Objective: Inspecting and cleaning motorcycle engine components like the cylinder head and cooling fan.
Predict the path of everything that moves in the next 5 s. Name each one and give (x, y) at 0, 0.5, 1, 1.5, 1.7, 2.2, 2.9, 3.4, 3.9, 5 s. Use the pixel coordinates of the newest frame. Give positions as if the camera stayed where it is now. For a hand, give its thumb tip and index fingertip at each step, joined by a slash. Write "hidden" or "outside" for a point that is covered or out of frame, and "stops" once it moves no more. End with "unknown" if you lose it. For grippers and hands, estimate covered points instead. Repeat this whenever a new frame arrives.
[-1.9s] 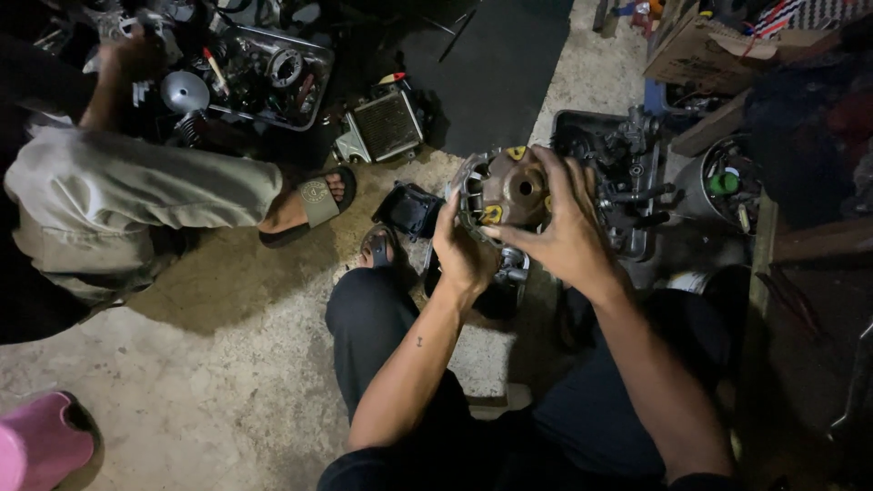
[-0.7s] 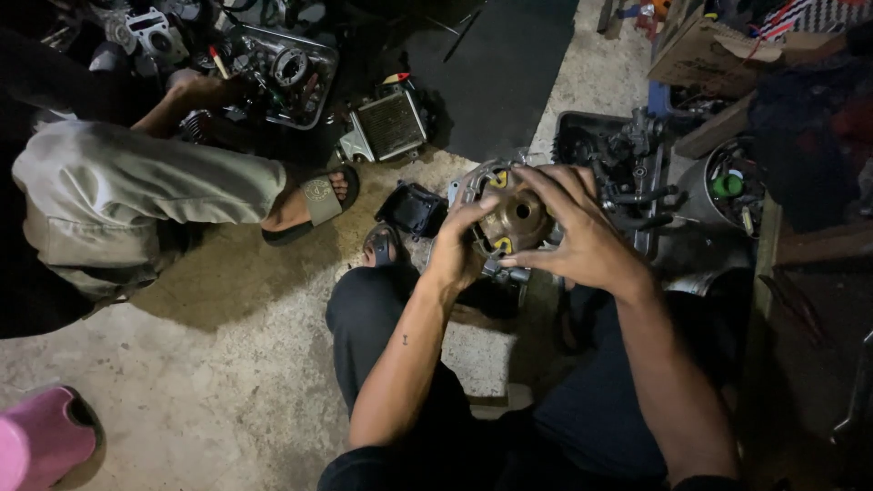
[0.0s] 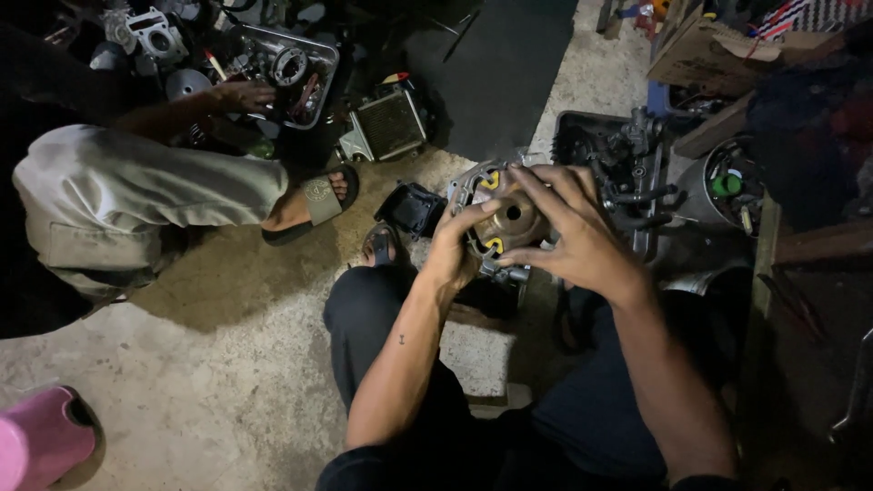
round metal variator pulley with yellow guides: (506, 213) (502, 212) (495, 205) (489, 203) (487, 206) (487, 206) (491, 205) (489, 205) (492, 205) (500, 202)
left hand: (490, 204)/(485, 174) (492, 208)/(485, 168) (476, 214)/(467, 172) (480, 207)/(467, 162) (478, 205)/(464, 159) (475, 200)/(461, 155) (477, 193)/(469, 159) (481, 192)/(469, 159) (482, 192)/(471, 159) (500, 190)/(483, 171)
right hand: (499, 262)/(509, 169) (498, 255)/(514, 168) (565, 178)/(541, 164) (534, 196)/(533, 188) (531, 198)/(532, 195) (534, 188)/(546, 153) (518, 197)/(526, 164) (515, 198)/(525, 166) (518, 195)/(525, 169) (536, 185)/(541, 165)

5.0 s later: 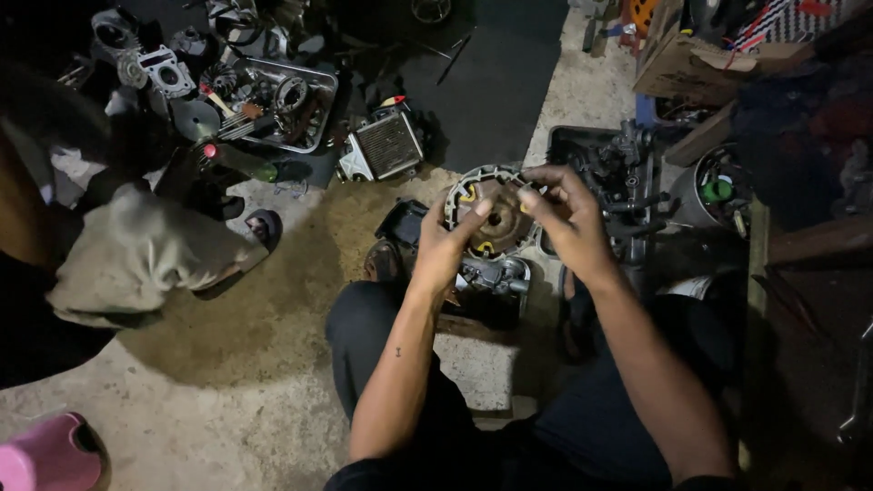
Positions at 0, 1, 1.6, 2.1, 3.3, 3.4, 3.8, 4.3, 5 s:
round metal variator pulley with yellow guides: (491, 213) (481, 202) (476, 203) (499, 210) (503, 262) (500, 269) (493, 286) (485, 294) (481, 282)
left hand: (490, 201)/(474, 184) (480, 202)/(457, 182) (473, 200)/(451, 186) (491, 203)/(476, 196) (503, 240)/(481, 229) (502, 246)/(477, 236) (493, 265)/(462, 255) (487, 265)/(456, 257) (480, 253)/(462, 255)
right hand: (525, 196)/(529, 176) (526, 196)/(521, 171) (563, 199)/(571, 174) (512, 230)/(534, 173) (483, 293)/(499, 224) (484, 302)/(500, 235) (473, 318)/(490, 254) (469, 322)/(482, 268) (473, 305)/(478, 257)

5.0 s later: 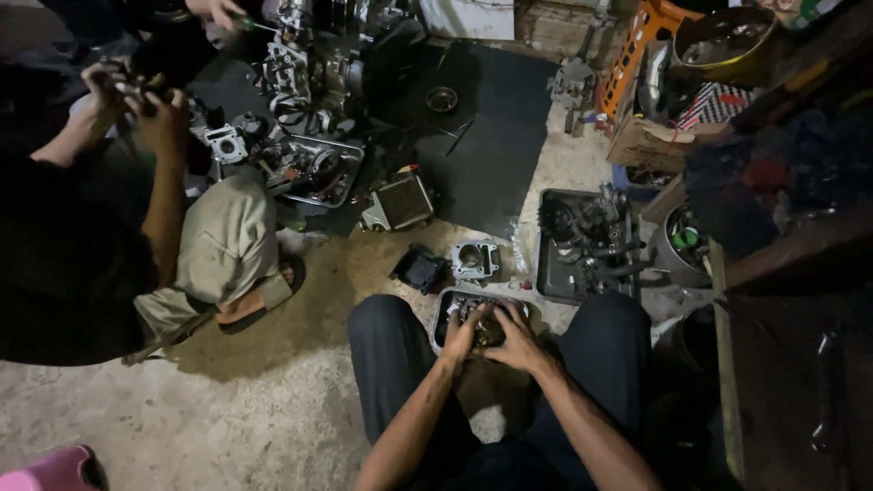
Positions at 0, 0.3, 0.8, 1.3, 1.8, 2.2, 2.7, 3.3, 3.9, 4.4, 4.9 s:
round metal variator pulley with yellow guides: (488, 327) (490, 329) (491, 330) (493, 323) (500, 318) (510, 327) (527, 298) (474, 271) (460, 272) (462, 252) (467, 241)
left hand: (488, 300)/(471, 305) (489, 304)/(472, 308) (488, 309)/(472, 309) (482, 294)/(471, 304) (479, 292)/(481, 297) (496, 307)/(478, 309) (344, 316)/(344, 311) (365, 453)/(350, 437) (374, 441)/(362, 435) (381, 456)/(375, 456) (391, 474)/(391, 478)
right hand: (481, 348)/(485, 305) (486, 354)/(490, 309) (485, 356)/(494, 310) (478, 352)/(492, 302) (514, 317)/(528, 313) (526, 315)/(543, 319) (552, 295)/(557, 298) (494, 263)/(487, 264) (475, 264)/(471, 270) (478, 243)/(476, 245) (480, 233)/(480, 231)

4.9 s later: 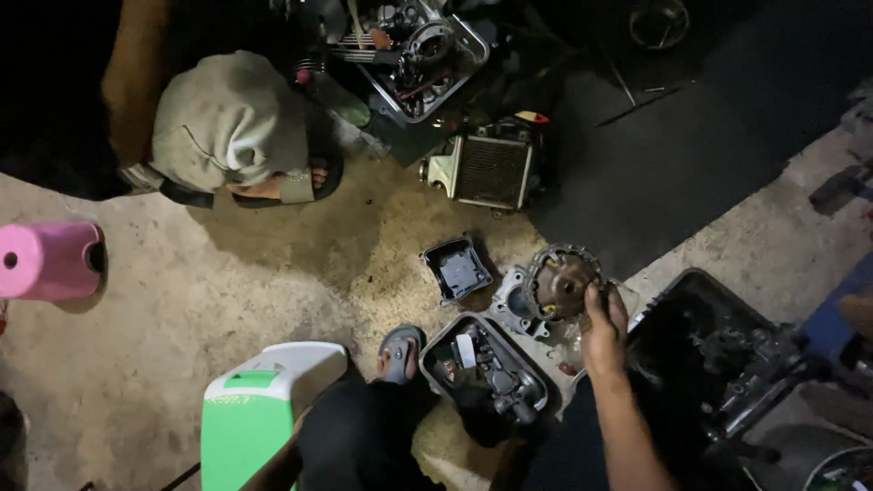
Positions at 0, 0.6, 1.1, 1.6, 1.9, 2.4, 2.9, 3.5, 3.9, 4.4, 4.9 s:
round metal variator pulley with yellow guides: (563, 282) (603, 292) (700, 387) (672, 430) (669, 409) (669, 398) (664, 396) (673, 402) (669, 403) (669, 408) (660, 425)
left hand: (359, 401)/(359, 402) (403, 306)/(393, 295) (561, 281)/(545, 267) (491, 272)/(484, 266) (478, 274)/(474, 264) (480, 279)/(477, 267) (482, 282)/(478, 270) (491, 278)/(474, 268) (486, 273)/(499, 276) (503, 308)/(490, 292) (480, 295)/(468, 278)
right hand: (588, 287)/(591, 281) (637, 289)/(651, 288) (727, 398)/(733, 393) (693, 432)/(689, 441) (682, 421)/(678, 433) (682, 407)/(677, 417) (682, 404)/(691, 418) (669, 410)/(687, 423) (670, 420)/(680, 426) (657, 423)/(678, 426) (536, 419)/(551, 397)

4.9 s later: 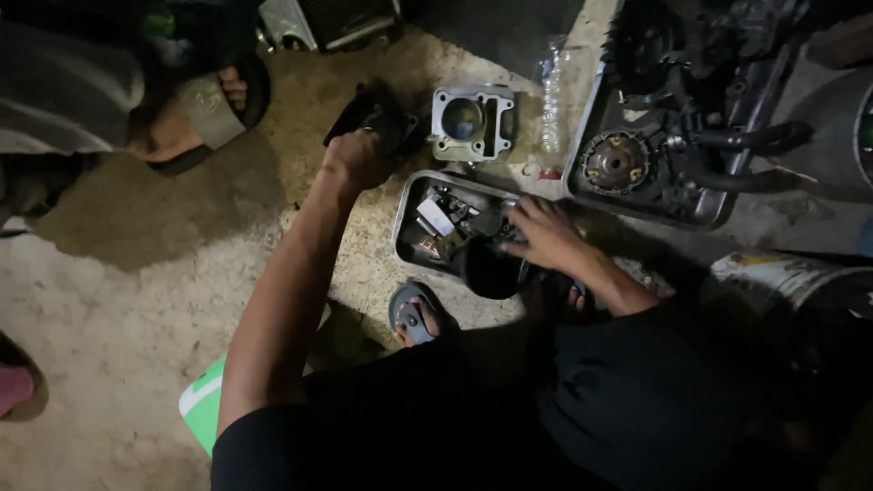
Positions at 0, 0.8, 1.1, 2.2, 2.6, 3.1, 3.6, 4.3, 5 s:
black plastic cooling fan: (641, 38) (641, 38) (641, 38) (658, 39) (592, 32) (482, 127) (425, 107) (413, 114) outside
dark cleaning rag: (491, 270) (491, 270) (491, 270) (491, 270) (491, 270) (491, 270) (491, 270) (476, 254) outside
left hand: (393, 167)/(373, 158) (402, 175)/(392, 168) (402, 185)/(392, 169) (424, 177)/(415, 168) (459, 154)/(431, 119) (446, 95)/(448, 119) (394, 72)/(397, 86) (387, 70)/(381, 75) outside
right hand: (504, 245)/(509, 219) (591, 121)/(601, 95) (565, 121)/(577, 95) (648, 52)/(643, 53) (647, 53)/(641, 65) (556, 123)/(546, 123) (488, 253)/(488, 227) (480, 227)/(483, 201) outside

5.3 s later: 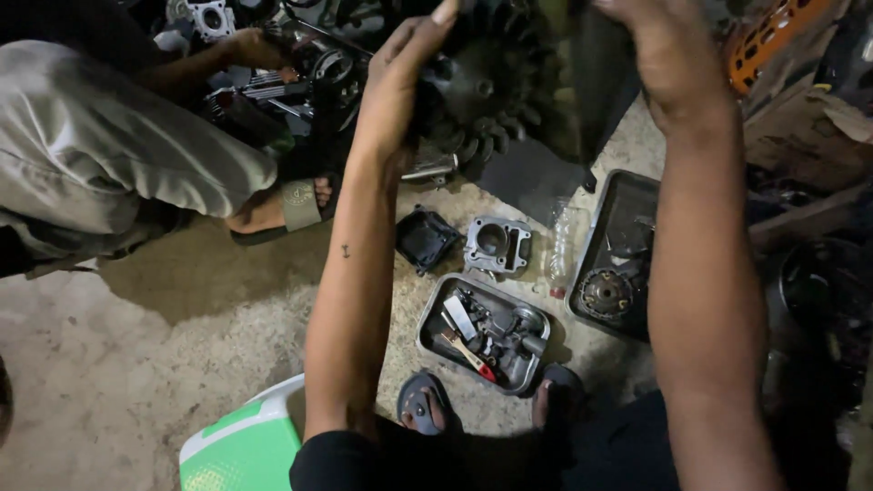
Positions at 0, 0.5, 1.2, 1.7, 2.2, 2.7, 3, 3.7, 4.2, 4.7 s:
black plastic cooling fan: (482, 85) (463, 79) (458, 94) (460, 91) (467, 88) (480, 86) (490, 82) (472, 87) stops
dark cleaning rag: (597, 85) (548, 115) (526, 152) (513, 129) (512, 151) (532, 159) (531, 156) (535, 147) (527, 132) (536, 150)
left hand: (437, 25)/(456, 36) (397, 39)/(424, 7) (429, 47)/(439, 58) (450, 51)/(445, 55) (451, 48)/(449, 45) (487, 71)/(469, 63) (509, 79)/(477, 59) (434, 33)/(446, 36) (417, 44)/(442, 27) (433, 42)/(440, 36)
right hand: (612, 4)/outside (549, 62)/(542, 37) (518, 107)/(512, 85) (533, 120)/(522, 90) (556, 104)/(545, 112) (533, 122)/(513, 95) (546, 105)/(525, 81) (547, 104)/(520, 76) (545, 90)/(528, 62) (536, 91)/(523, 71)

